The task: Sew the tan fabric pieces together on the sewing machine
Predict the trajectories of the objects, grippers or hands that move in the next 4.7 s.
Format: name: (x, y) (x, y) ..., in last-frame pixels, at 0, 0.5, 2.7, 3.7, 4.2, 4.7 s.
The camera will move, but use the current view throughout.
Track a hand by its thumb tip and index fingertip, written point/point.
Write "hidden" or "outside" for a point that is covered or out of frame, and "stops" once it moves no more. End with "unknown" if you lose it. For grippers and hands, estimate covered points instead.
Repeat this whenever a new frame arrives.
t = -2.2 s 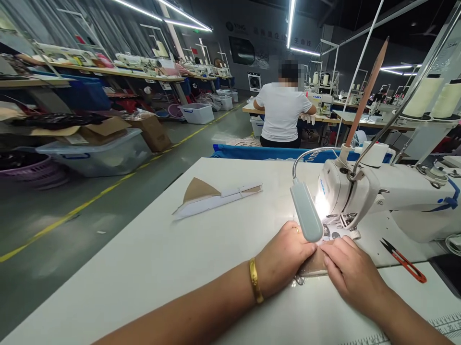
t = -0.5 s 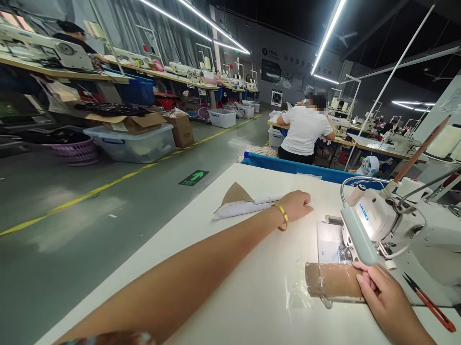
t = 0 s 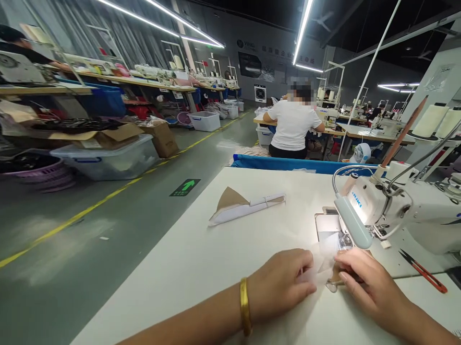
fabric bundle with brown paper pattern: (241, 208) (241, 208) (259, 330) outside hidden hidden
sheer mesh fabric panel: (320, 270) (293, 282) hidden hidden hidden hidden
left hand: (319, 298)/(306, 289) (292, 226)/(299, 228) (302, 324)/(284, 300) outside unknown
right hand: (345, 275)/(333, 266) (336, 278)/(323, 266) (298, 287)/(290, 285) outside outside outside/(413, 318)

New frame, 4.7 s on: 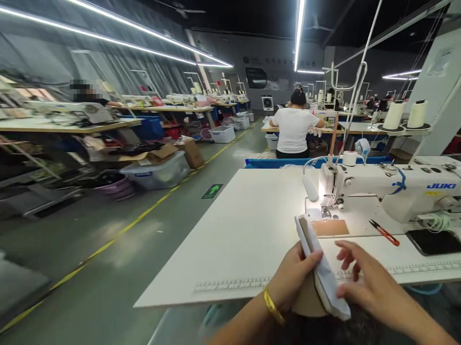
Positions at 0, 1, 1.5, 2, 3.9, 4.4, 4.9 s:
fabric bundle with brown paper pattern: hidden (286, 248) (294, 231) (301, 266) (270, 265) (279, 271) (274, 273)
right hand: (344, 268)/(341, 245) (295, 269)/(299, 249) (314, 259)/(306, 251) (310, 254)/(307, 255) (270, 244)/(264, 240) (279, 242)/(274, 241) (277, 244)/(275, 236)

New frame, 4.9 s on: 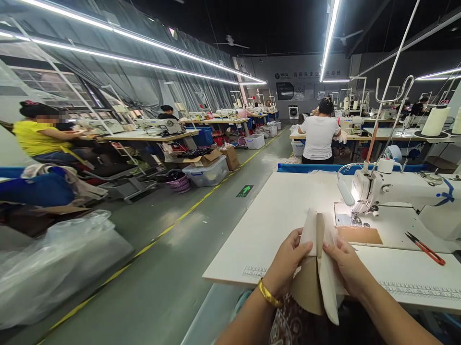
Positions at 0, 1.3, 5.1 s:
fabric bundle with brown paper pattern: (317, 266) (307, 248) hidden
right hand: (320, 240)/(314, 234) (316, 251)/(318, 231) unknown

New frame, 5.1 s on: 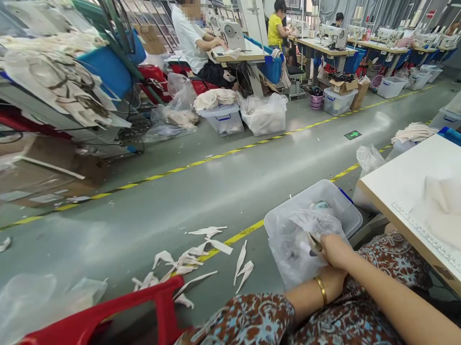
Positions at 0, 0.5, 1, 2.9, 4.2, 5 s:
stack of sheer tan fabric pieces: (441, 209) (441, 209) (441, 209) outside outside outside
sheer tan fabric piece: hidden hidden hidden (440, 238) outside outside

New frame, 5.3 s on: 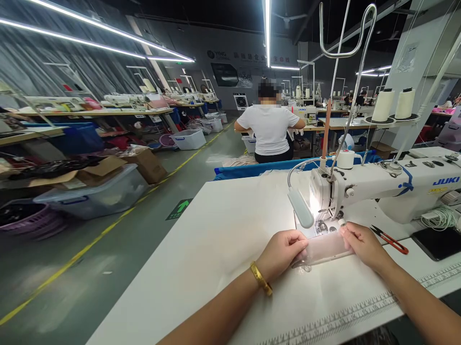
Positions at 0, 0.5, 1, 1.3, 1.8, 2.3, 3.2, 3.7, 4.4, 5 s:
sheer tan fabric piece: (323, 249) (329, 247) (331, 254) (316, 257) (312, 253) (311, 255) (317, 261) stops
left hand: (309, 243)/(302, 255) (304, 247)/(312, 248) (325, 238)/(318, 259) (321, 237)/(315, 251) (313, 242)/(307, 240) (309, 239)/(308, 235) (321, 251)/(325, 256) (320, 247)/(325, 254) (317, 252)/(326, 255) (316, 242)/(316, 254)
right hand: (341, 229)/(351, 245) (340, 228)/(347, 236) (347, 244)/(350, 251) (344, 258)/(337, 255) (336, 286)/(335, 296) (329, 289)/(330, 299) (334, 285)/(332, 295) (337, 284)/(335, 293) stops

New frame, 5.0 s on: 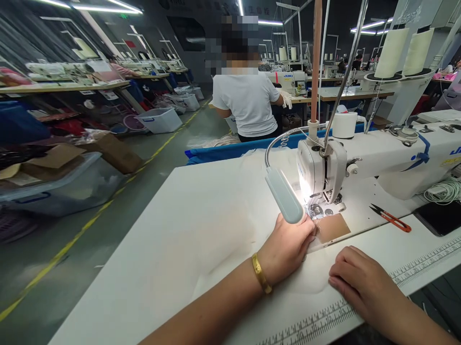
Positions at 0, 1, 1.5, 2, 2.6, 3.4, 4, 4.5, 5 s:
sheer tan fabric piece: (313, 247) (313, 248) (312, 248) (309, 243) (314, 245) (314, 243) (312, 239) stops
left hand: (309, 229)/(310, 241) (312, 230)/(308, 241) (314, 233)/(311, 240) (302, 223)/(303, 233) (310, 238)/(312, 245) (308, 240)/(312, 240) (307, 234)/(310, 229) stops
right hand: (334, 275)/(334, 286) (338, 276)/(333, 285) (339, 270)/(336, 280) (338, 273)/(333, 283) (340, 273)/(329, 282) (334, 266)/(326, 270) (325, 238)/(315, 240) stops

